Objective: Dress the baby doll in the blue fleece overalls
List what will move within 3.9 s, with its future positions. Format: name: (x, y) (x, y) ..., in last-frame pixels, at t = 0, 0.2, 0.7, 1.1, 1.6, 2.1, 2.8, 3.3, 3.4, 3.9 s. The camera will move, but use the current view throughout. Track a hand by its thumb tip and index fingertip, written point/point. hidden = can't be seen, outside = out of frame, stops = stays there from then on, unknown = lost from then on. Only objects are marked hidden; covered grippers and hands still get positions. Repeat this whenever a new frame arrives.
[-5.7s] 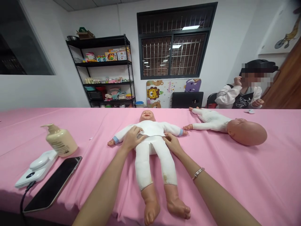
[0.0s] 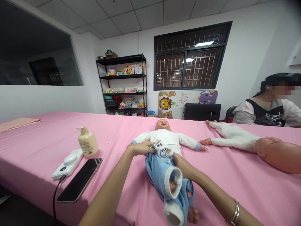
blue fleece overalls: (167, 176) (166, 172) (169, 175) (171, 174) (168, 174) (167, 172) (165, 173) (169, 169) (168, 169) (166, 166)
left hand: (157, 155)/(159, 151) (155, 152)/(157, 150) (158, 149)/(160, 147) (159, 147)/(160, 145) (157, 157)/(159, 147) (156, 153)/(157, 149) (158, 148)/(159, 145) (156, 145)/(159, 147) (159, 147)/(160, 146) (151, 146)/(146, 147)
right hand: (165, 166)/(158, 157) (166, 163)/(159, 153) (170, 166)/(166, 150) (172, 165)/(167, 155) (174, 163)/(168, 153) (171, 162)/(167, 151) (169, 163)/(166, 153) (177, 155)/(174, 148) (176, 156)/(174, 150) (178, 149)/(178, 152)

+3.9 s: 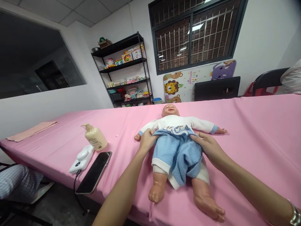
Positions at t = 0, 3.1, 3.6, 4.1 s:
baby doll in white shirt with blue cuffs: (174, 139) (179, 137) (180, 136) (177, 134)
blue fleece overalls: (177, 154) (189, 162) (188, 159) (176, 148)
left hand: (159, 134)/(153, 135) (194, 168)/(195, 171) (190, 140)/(188, 144) (177, 121)/(177, 122)
right hand: (189, 135)/(189, 138) (187, 136)/(191, 121) (186, 135)/(183, 127) (195, 127)/(181, 129)

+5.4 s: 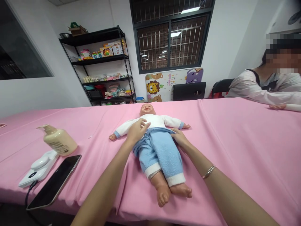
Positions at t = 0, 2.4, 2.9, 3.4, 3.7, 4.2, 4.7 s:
blue fleece overalls: (158, 151) (153, 154) (154, 153) (154, 152) (158, 157) (159, 158) (165, 160)
left hand: (150, 123)/(147, 122) (146, 130)/(145, 127) (141, 132)/(141, 134) unknown

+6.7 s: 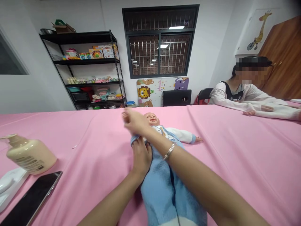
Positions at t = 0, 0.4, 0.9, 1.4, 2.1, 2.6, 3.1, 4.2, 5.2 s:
baby doll in white shirt with blue cuffs: hidden (162, 153) (158, 151) (159, 150) (158, 151) (158, 150) (154, 146) (151, 150) (152, 149)
blue fleece overalls: hidden (171, 180) (165, 178) (166, 175) (169, 179) (168, 173) (160, 166) (155, 173) (156, 172)

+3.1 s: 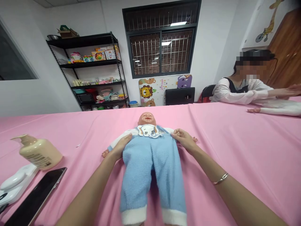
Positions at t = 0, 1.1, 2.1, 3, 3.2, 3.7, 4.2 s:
baby doll in white shirt with blue cuffs: (150, 144) (146, 149) stops
blue fleece overalls: (152, 163) (147, 170) (150, 169) stops
right hand: (169, 136)/(173, 138) outside/(134, 218) (167, 139)/(167, 140) (165, 142)/(167, 144) stops

